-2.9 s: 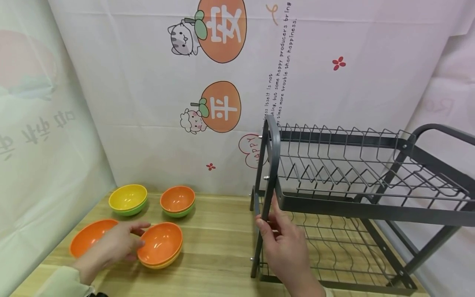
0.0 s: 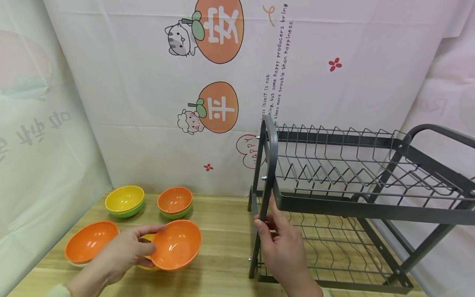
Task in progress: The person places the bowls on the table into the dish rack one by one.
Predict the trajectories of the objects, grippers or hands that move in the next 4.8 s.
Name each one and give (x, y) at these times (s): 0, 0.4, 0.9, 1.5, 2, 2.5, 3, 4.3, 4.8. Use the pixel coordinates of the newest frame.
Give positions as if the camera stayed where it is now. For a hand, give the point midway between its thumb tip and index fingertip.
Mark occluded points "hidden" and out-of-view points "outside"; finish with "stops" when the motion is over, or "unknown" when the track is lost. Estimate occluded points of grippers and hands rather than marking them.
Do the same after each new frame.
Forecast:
orange bowl: (176, 244) (192, 254) (193, 256) (201, 257) (203, 257) (202, 258) (202, 259) (213, 263) (223, 266)
left hand: (168, 239) (183, 246) (187, 248) (192, 248) (194, 248) (192, 250) (192, 251) (203, 253) (212, 257)
right hand: (267, 206) (267, 206) (264, 202) (256, 207) (256, 208) (258, 201) (256, 208) (266, 245) (253, 254)

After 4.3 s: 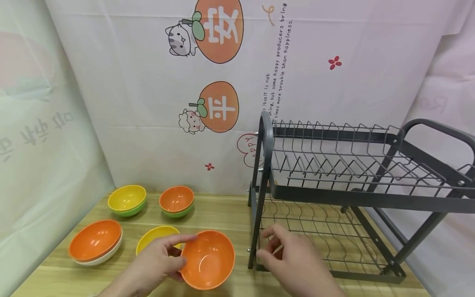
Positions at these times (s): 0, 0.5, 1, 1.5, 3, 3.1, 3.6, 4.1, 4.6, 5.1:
orange bowl: (207, 260) (217, 263) (224, 262) (227, 263) (302, 242) (302, 237) (294, 226) (283, 211) (273, 201) (271, 202)
left hand: (199, 250) (208, 254) (214, 253) (217, 254) (262, 218) (262, 215) stops
right hand: (260, 244) (247, 252) (244, 249) (245, 253) (318, 233) (318, 231) (301, 222) (284, 209) (274, 200) (270, 203)

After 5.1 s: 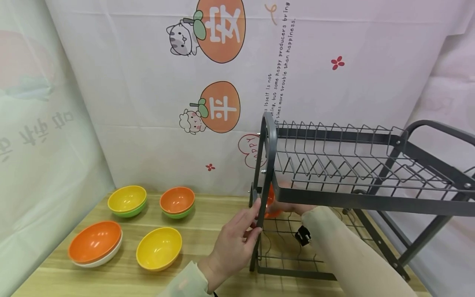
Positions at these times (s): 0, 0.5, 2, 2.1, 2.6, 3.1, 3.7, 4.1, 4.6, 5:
left hand: (265, 215) (264, 217) (263, 216) (263, 216) (261, 220) (242, 220) (175, 223) (146, 243) (147, 247) (153, 241)

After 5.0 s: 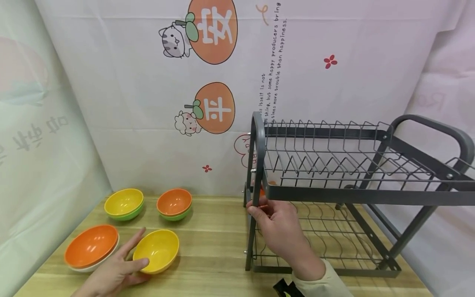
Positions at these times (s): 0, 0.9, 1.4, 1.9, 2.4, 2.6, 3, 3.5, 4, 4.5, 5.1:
yellow bowl: (157, 251) (156, 252) (160, 252) (176, 246) (194, 230) (202, 228) (208, 226) (205, 225) (204, 225) (206, 226) (208, 230)
left hand: (150, 244) (153, 249) (156, 247) (171, 241) (192, 226) (199, 224) (206, 222) (206, 220) (206, 220) (208, 222) (209, 225)
right hand: (253, 208) (253, 208) (253, 208) (253, 208) (253, 207) (253, 207) (254, 207) (252, 204) (252, 204) (253, 205) (264, 212)

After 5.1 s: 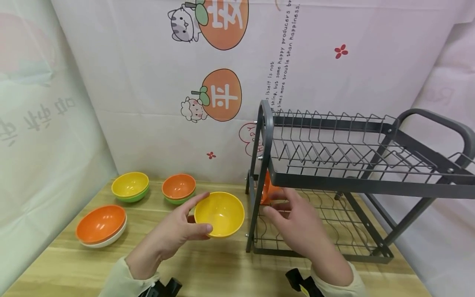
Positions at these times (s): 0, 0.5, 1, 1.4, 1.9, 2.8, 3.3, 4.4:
yellow bowl: (220, 214) (232, 229) (246, 238) (251, 239) (254, 238) (283, 231) (297, 218) (298, 197)
left hand: (216, 210) (228, 221) (240, 229) (245, 230) (249, 228) (255, 193) (264, 194) (264, 194)
right hand: (269, 200) (273, 219) (270, 221) (267, 226) (270, 225) (297, 221) (308, 212) (299, 192)

